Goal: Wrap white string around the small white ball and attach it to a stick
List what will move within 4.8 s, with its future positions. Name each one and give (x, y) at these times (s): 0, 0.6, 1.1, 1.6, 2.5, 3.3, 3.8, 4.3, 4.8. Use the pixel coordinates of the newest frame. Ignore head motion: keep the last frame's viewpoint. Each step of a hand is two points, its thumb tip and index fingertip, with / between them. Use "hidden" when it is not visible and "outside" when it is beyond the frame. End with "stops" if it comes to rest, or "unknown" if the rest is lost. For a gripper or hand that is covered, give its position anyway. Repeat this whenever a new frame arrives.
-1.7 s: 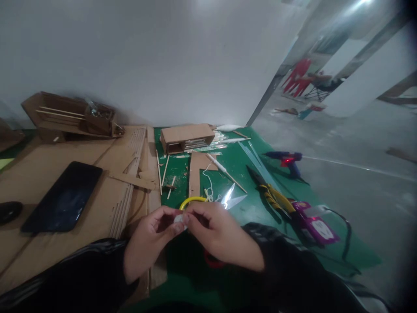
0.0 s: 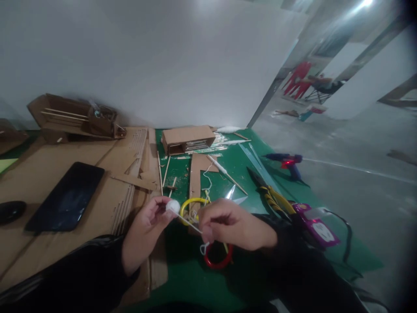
small white ball wrapped in string: (173, 208) (177, 215) (188, 235) (178, 215) (184, 230) (178, 215) (186, 232) (182, 224) (179, 217)
white string: (190, 224) (189, 218) (190, 217) (179, 229) (187, 218) (183, 227) (190, 212) (190, 223) (183, 229)
left hand: (175, 209)/(174, 202) (173, 214)/(179, 204) (191, 239)/(191, 227) (177, 216)/(180, 203) (187, 232)/(184, 225) (177, 215)/(181, 203) (184, 234)/(192, 221) (186, 228)/(190, 219) (178, 217)/(182, 206)
right hand: (202, 228)/(205, 242) (196, 217)/(195, 227) (192, 206)/(193, 217) (184, 236)/(183, 252) (187, 214)/(189, 226) (186, 231)/(193, 246) (193, 210)/(193, 223) (192, 222)/(190, 237) (190, 235)/(189, 251)

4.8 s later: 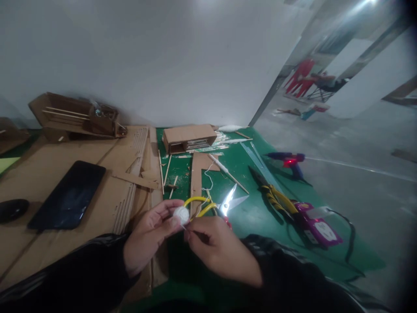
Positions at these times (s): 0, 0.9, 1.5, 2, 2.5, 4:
small white ball wrapped in string: (181, 216) (185, 224) (185, 223) (187, 226) (184, 217) (181, 215)
white string: (184, 228) (193, 219) (208, 199) (192, 211) (181, 232) (181, 228)
left hand: (180, 216)/(183, 205) (188, 226)/(193, 214) (181, 220)/(188, 210) (187, 224)/(191, 217) (182, 216)/(187, 209) (178, 214)/(182, 205)
right hand: (191, 233)/(191, 249) (194, 219)/(194, 232) (187, 221)/(186, 234) (195, 205)/(194, 215) (184, 236)/(194, 255) (184, 234)/(184, 251)

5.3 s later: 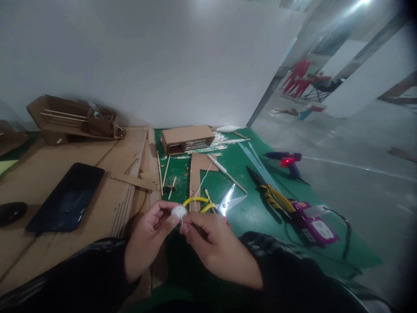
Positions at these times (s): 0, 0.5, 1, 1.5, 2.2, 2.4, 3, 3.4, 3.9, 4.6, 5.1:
small white ball wrapped in string: (179, 214) (185, 225) (182, 221) (176, 213) (183, 222) (180, 217) (181, 220) (184, 223) (181, 217) (185, 224) (179, 215)
white string: (182, 224) (198, 190) (189, 212) (182, 223) (190, 208) (187, 216) (198, 201) (190, 208) (180, 232) (186, 212) (178, 229)
left hand: (178, 214)/(179, 207) (181, 223)/(186, 212) (183, 219)/(185, 213) (171, 211)/(177, 200) (184, 220)/(185, 211) (180, 217)/(185, 206) (177, 218)/(182, 208) (183, 220)/(185, 213) (176, 215)/(182, 207) (185, 223)/(185, 217) (175, 216)/(179, 204)
right hand: (185, 226)/(190, 242) (187, 210)/(187, 219) (189, 212)/(188, 223) (187, 227)/(184, 239) (189, 208)/(190, 219) (189, 218)/(190, 232) (187, 218)/(187, 229) (194, 205)/(191, 216) (182, 235)/(184, 251) (188, 206)/(190, 217) (182, 237)/(187, 252)

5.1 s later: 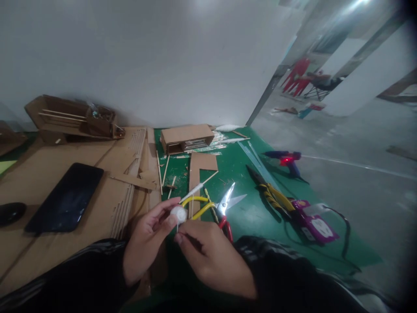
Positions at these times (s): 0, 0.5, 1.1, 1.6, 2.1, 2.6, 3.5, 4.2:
small white ball wrapped in string: (179, 215) (182, 220) (181, 218) (178, 215) (185, 225) (178, 214) (184, 224) (181, 218)
white string: (177, 229) (190, 211) (187, 218) (182, 224) (185, 212) (181, 224) (185, 213) (189, 215)
left hand: (175, 216)/(178, 203) (180, 218)/(183, 213) (181, 217)/(184, 207) (175, 214)/(178, 205) (185, 223)/(187, 211) (176, 213)/(178, 205) (184, 226)/(185, 211) (179, 219)/(182, 209)
right hand: (181, 236)/(187, 251) (187, 210)/(188, 221) (189, 218)/(193, 229) (185, 225)/(183, 237) (187, 206)/(190, 217) (183, 227)/(182, 242) (186, 209)/(188, 219) (187, 213)/(190, 224)

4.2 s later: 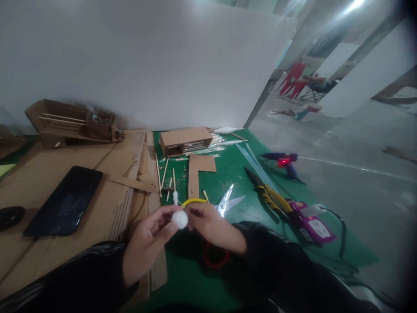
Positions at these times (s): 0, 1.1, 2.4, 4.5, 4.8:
small white ball wrapped in string: (180, 220) (177, 218) (177, 218) hidden (166, 244)
wooden stick wound with white string: (175, 195) (175, 195) (175, 195) (177, 184) (201, 171)
white string: (188, 217) (175, 230) (177, 229) (168, 212) (187, 208)
right hand: (185, 216)/(188, 226) (174, 232)/(176, 247) (179, 234)/(189, 253) (193, 183)/(189, 183) (213, 174)/(210, 174)

